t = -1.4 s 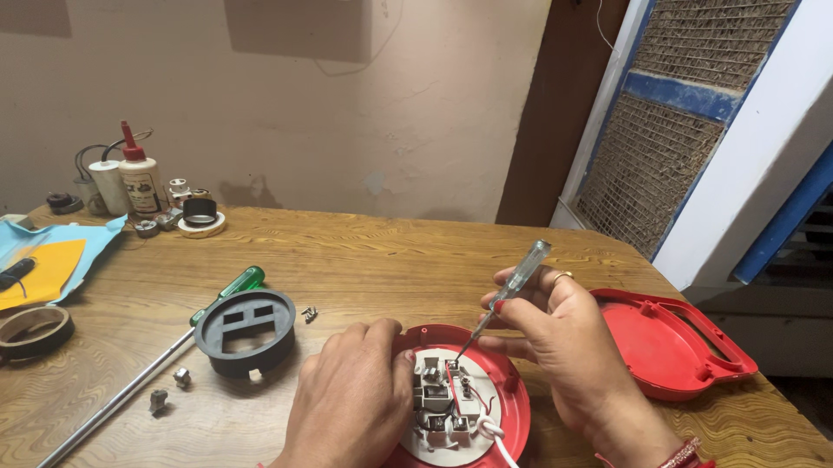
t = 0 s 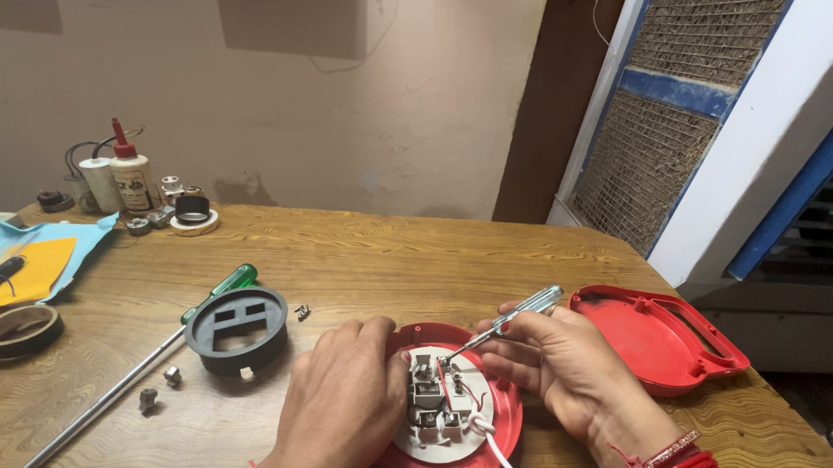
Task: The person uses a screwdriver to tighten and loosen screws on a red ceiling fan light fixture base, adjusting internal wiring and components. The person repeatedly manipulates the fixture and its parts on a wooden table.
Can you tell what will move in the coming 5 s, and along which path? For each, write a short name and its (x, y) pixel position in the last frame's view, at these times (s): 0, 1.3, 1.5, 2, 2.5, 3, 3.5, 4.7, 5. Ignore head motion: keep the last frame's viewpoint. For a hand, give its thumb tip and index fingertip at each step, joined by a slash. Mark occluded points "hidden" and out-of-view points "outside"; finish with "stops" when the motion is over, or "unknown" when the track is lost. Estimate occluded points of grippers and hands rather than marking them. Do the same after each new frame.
clear-handled tester screwdriver: (505, 321) (504, 321) (503, 321) (499, 328) (502, 316) (494, 305) (497, 318) (495, 323) (494, 324)
right hand: (515, 317)/(512, 312) (512, 301)/(517, 304) (513, 305)/(519, 309) (509, 311)/(511, 322) (509, 299)/(520, 305) (495, 286)/(504, 285) (503, 300)/(511, 309) stops

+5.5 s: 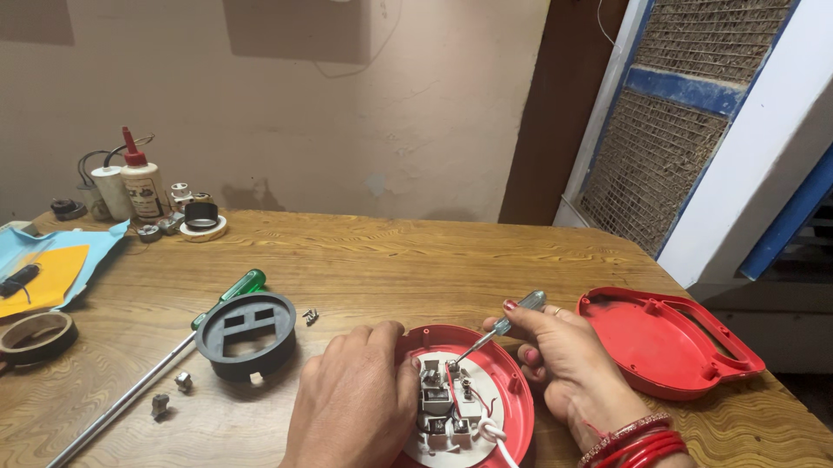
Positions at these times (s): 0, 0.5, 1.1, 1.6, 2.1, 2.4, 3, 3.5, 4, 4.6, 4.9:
clear-handled tester screwdriver: (502, 325) (507, 320) (527, 294) (472, 306) (398, 278) (339, 306) (348, 349) (347, 350) (349, 347) stops
left hand: (409, 360)/(393, 335) (409, 360)/(394, 336) (412, 356)/(398, 335) (426, 314)/(424, 306) (397, 295)/(407, 280) (347, 307)/(332, 302) (334, 354)/(326, 354) (335, 363)/(327, 353) (410, 356)/(406, 338) (425, 377)/(429, 354) (421, 379)/(429, 357)
right hand: (512, 304)/(515, 312) (518, 302)/(521, 306) (539, 266)/(538, 268) (493, 245)/(476, 268) (451, 260)/(439, 285) (444, 320)/(461, 323) (459, 364)/(457, 347) (454, 364)/(457, 356) (458, 365)/(459, 354) (457, 367)/(456, 358) (457, 362)/(466, 354)

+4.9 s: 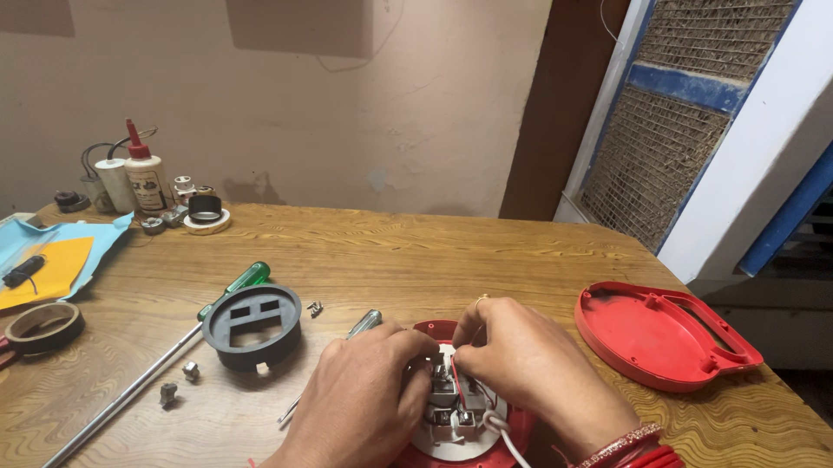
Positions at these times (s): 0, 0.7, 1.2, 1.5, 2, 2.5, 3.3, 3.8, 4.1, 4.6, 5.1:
clear-handled tester screwdriver: (354, 333) (354, 333) (354, 333) (354, 333) (354, 333) (354, 333) (354, 333) (354, 333) (347, 348) (329, 318) (324, 254)
left hand: (425, 369)/(433, 349) (425, 370)/(433, 348) (423, 370)/(432, 351) (422, 369)/(430, 349) (419, 371)/(429, 350) (421, 374)/(432, 351) (335, 311)/(337, 294) (327, 352)/(320, 327) (350, 369)/(338, 344) (332, 338)/(312, 322) (309, 252)/(303, 252)
right hand: (460, 354)/(469, 346) (455, 353)/(484, 355) (456, 354)/(479, 349) (455, 352)/(477, 343) (454, 346)/(481, 344) (457, 347)/(478, 346) (460, 351)/(485, 351) (455, 356)/(484, 349) (456, 350)/(483, 349) (483, 335)/(496, 323) (469, 352)/(474, 331)

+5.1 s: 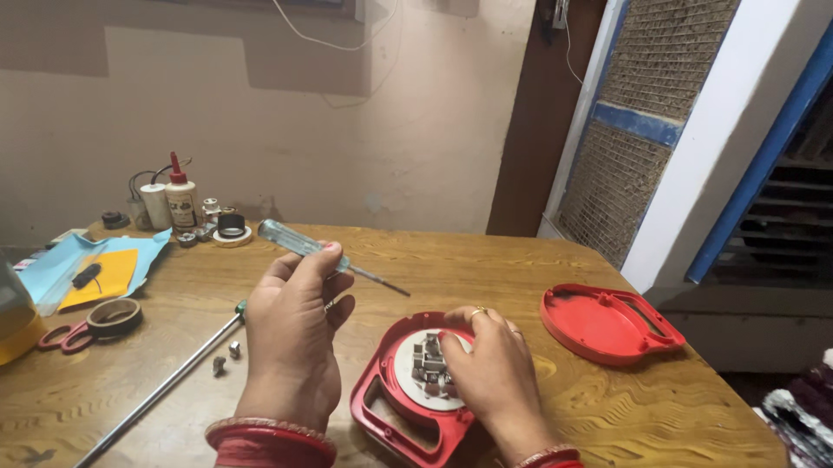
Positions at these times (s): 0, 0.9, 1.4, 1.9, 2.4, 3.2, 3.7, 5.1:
clear-handled tester screwdriver: (333, 259) (395, 301) (384, 309) (394, 307) (393, 312) (397, 319) stops
left hand: (329, 252)/(323, 253) (399, 284)/(387, 282) (372, 288)/(351, 265) (382, 279)/(358, 259) (380, 285)/(358, 273) (385, 291)/(369, 284) (381, 290)/(368, 284) (392, 288)/(375, 279)
right hand: (449, 334)/(454, 319) (460, 326)/(454, 325) (454, 327)/(449, 329) (472, 325)/(474, 321) (460, 331)/(458, 332) (463, 354)/(454, 348) (460, 352)/(451, 349) (460, 346)/(457, 347)

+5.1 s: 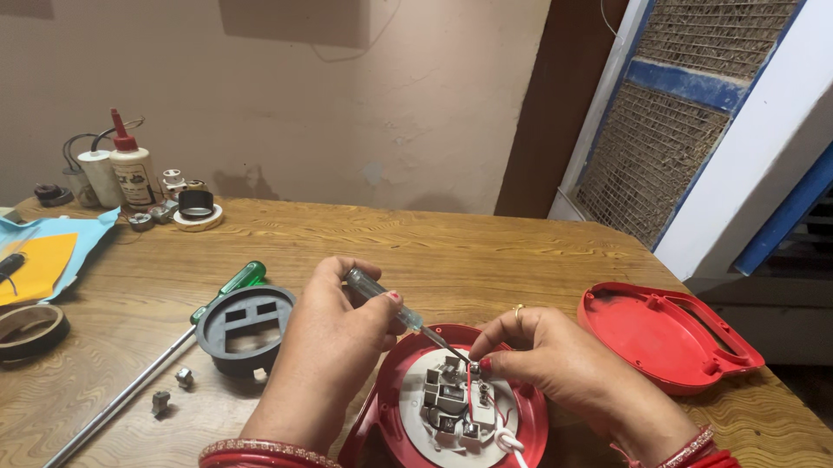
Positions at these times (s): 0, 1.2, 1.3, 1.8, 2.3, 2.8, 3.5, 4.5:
clear-handled tester screwdriver: (406, 315) (452, 306) (462, 303) (526, 292) (522, 302) (532, 309) (530, 321) (527, 325)
left hand: (397, 290)/(377, 276) (453, 279)/(432, 254) (444, 272)/(429, 264) (426, 323)/(408, 309) (431, 324)/(412, 316) (432, 324)/(415, 320) (428, 324)/(413, 320) (458, 377)/(451, 350)
right hand: (483, 362)/(477, 360) (464, 321)/(440, 314) (467, 315)/(447, 306) (513, 286)/(520, 283) (508, 296)/(519, 296) (512, 299)/(518, 308) (540, 289)/(527, 308) (538, 292)/(526, 308)

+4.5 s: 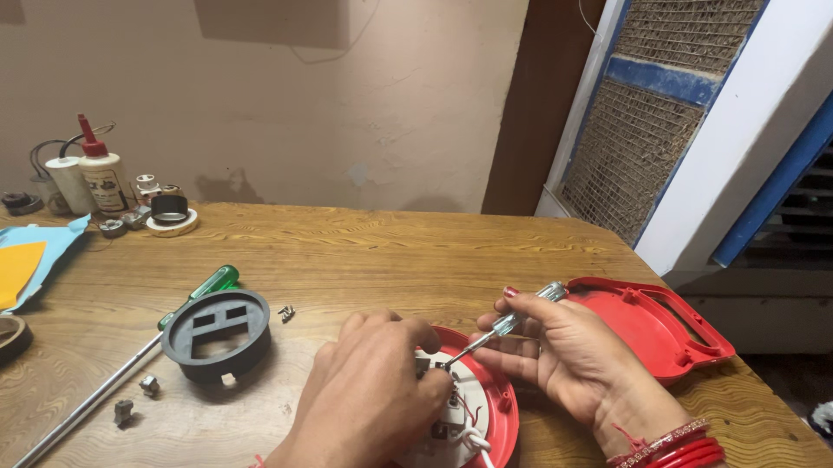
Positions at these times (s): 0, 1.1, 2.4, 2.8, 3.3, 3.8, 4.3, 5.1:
clear-handled tester screwdriver: (505, 324) (505, 328) (459, 289) (393, 275) (385, 305) stops
left hand: (434, 378)/(429, 350) (432, 374)/(422, 352) (463, 300)/(452, 282) (409, 265)/(391, 271) (397, 295)/(369, 292) (393, 299)/(377, 302) (389, 297)/(375, 304) (388, 292)/(377, 297)
right hand: (515, 291)/(504, 307) (516, 299)/(507, 314) (455, 257)/(437, 260) (459, 280)/(449, 291) (456, 363)/(441, 347) (452, 372)/(444, 361) (450, 374)/(443, 359) (453, 365)/(449, 354)

